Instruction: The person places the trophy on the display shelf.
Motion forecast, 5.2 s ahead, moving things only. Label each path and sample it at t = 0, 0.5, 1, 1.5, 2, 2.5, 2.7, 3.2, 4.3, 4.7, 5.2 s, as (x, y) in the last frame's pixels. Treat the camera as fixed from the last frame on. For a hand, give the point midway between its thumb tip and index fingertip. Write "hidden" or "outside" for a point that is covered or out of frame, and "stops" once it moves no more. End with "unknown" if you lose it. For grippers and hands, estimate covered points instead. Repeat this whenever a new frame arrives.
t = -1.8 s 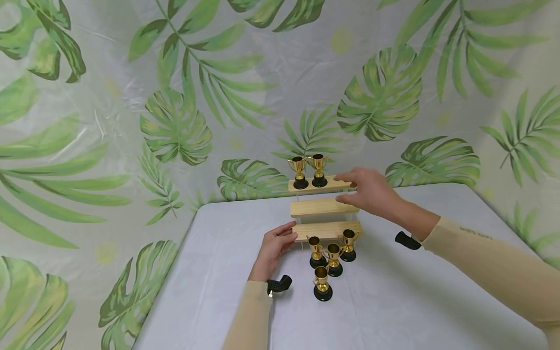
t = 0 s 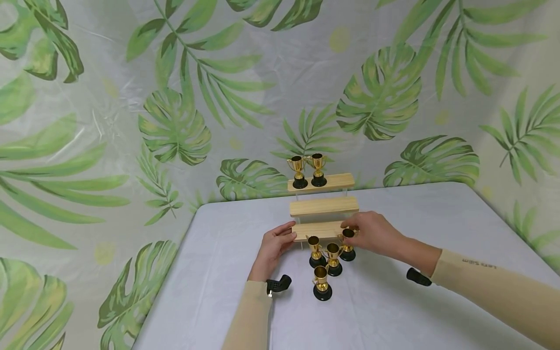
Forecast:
small gold trophy with black base: (347, 246) (348, 246) (348, 245) (349, 246) (350, 247) (353, 248) (355, 247) (357, 247) (361, 237) (362, 230) (360, 222)
right hand: (346, 235) (347, 238) (347, 239) (347, 238) (350, 239) (354, 240) (355, 238) (357, 238) (361, 227) (362, 222) (361, 215)

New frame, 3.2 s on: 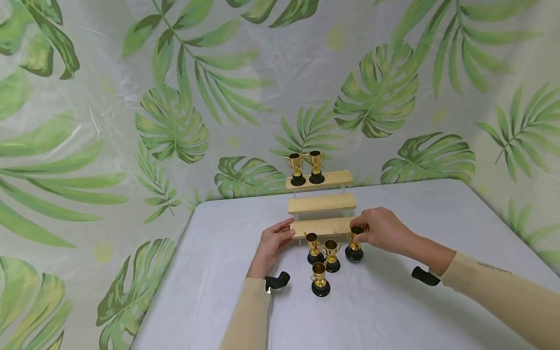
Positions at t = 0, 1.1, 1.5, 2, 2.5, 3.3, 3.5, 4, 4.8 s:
small gold trophy with black base: (355, 244) (359, 233) (359, 227) (358, 219) (356, 211) (351, 200) (349, 198) (347, 190) (345, 176)
right hand: (355, 235) (359, 224) (359, 219) (358, 212) (356, 203) (351, 192) (349, 189) (347, 180) (344, 167)

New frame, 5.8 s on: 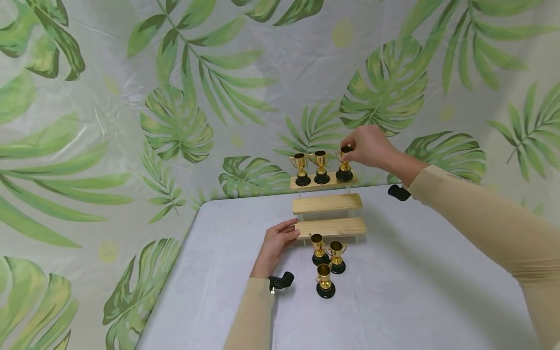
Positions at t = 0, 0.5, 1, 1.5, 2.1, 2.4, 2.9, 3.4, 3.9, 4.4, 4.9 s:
right hand: (344, 155) (342, 155) (341, 156) (340, 155) (340, 155) (340, 155) (339, 152) (341, 149) (345, 147) (349, 151) (346, 170)

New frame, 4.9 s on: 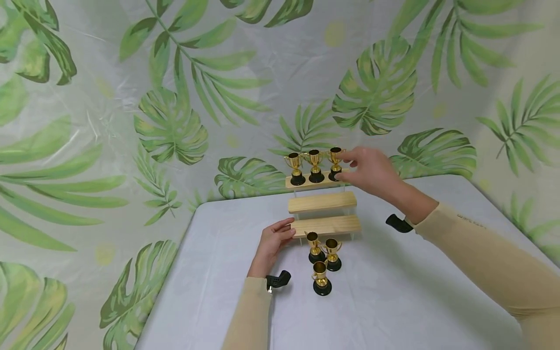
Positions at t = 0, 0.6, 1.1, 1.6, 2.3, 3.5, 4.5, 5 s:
right hand: (339, 168) (332, 192) (333, 213) (331, 231) (329, 242) (329, 245) (329, 245) (333, 242)

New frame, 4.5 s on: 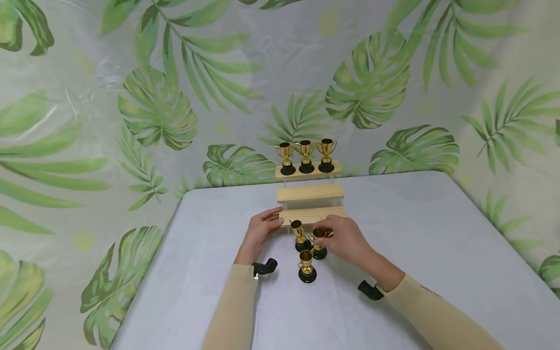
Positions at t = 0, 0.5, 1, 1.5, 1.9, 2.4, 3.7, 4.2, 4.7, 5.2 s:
small gold trophy with black base: (319, 244) (323, 242) (328, 237) (329, 229) (328, 224) (328, 213) (316, 186) (309, 179) (305, 176) (301, 180)
right hand: (317, 236) (321, 233) (326, 228) (327, 220) (326, 215) (328, 205) (316, 176) (309, 169) (305, 165) (299, 169)

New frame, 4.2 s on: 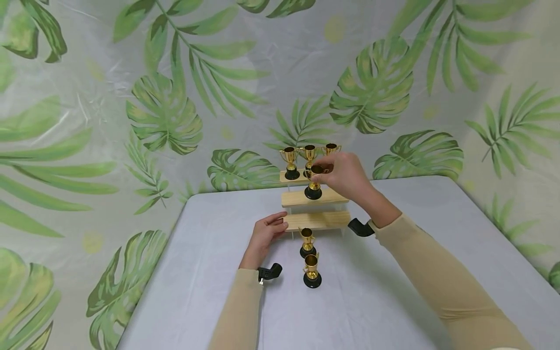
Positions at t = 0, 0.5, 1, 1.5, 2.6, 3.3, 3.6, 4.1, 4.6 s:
small gold trophy with black base: (314, 183) (310, 180) (306, 184) stops
right hand: (314, 173) (310, 169) (304, 173) (300, 177) (300, 175) (301, 175) (302, 171) (305, 175) (308, 182)

